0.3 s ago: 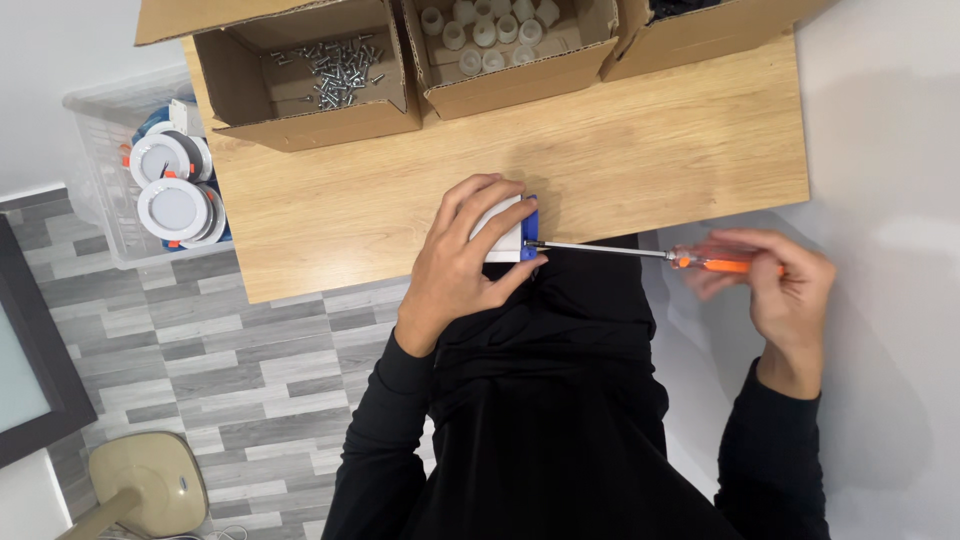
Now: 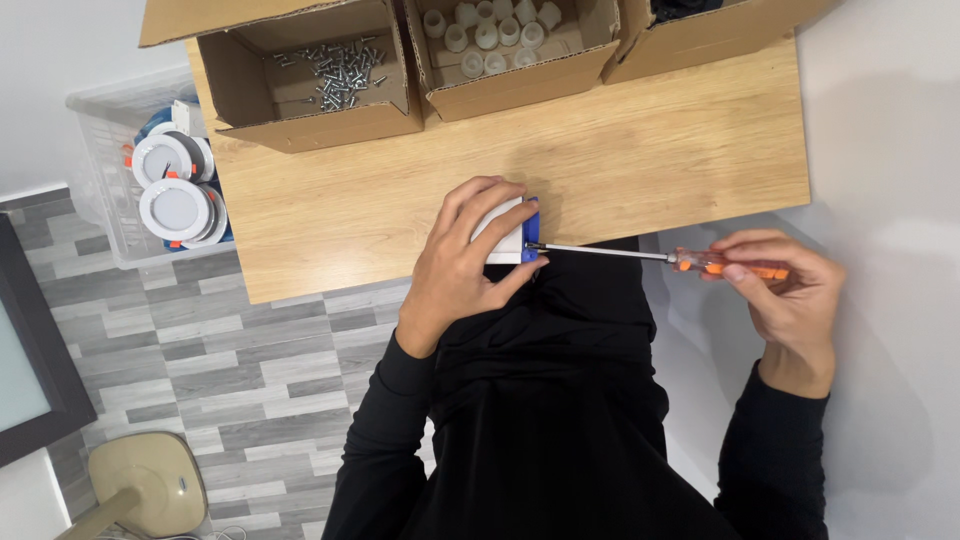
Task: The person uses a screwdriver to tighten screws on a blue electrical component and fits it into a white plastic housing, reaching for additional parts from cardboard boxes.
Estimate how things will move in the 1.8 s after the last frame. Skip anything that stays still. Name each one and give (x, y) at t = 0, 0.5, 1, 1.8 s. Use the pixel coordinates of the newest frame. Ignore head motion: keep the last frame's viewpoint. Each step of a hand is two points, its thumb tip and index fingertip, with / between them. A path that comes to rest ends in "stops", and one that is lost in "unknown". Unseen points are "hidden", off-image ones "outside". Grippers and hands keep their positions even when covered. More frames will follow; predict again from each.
right hand: (724, 267)/(729, 257) (726, 248)/(722, 242) (731, 238)/(712, 247) (738, 252)/(730, 249)

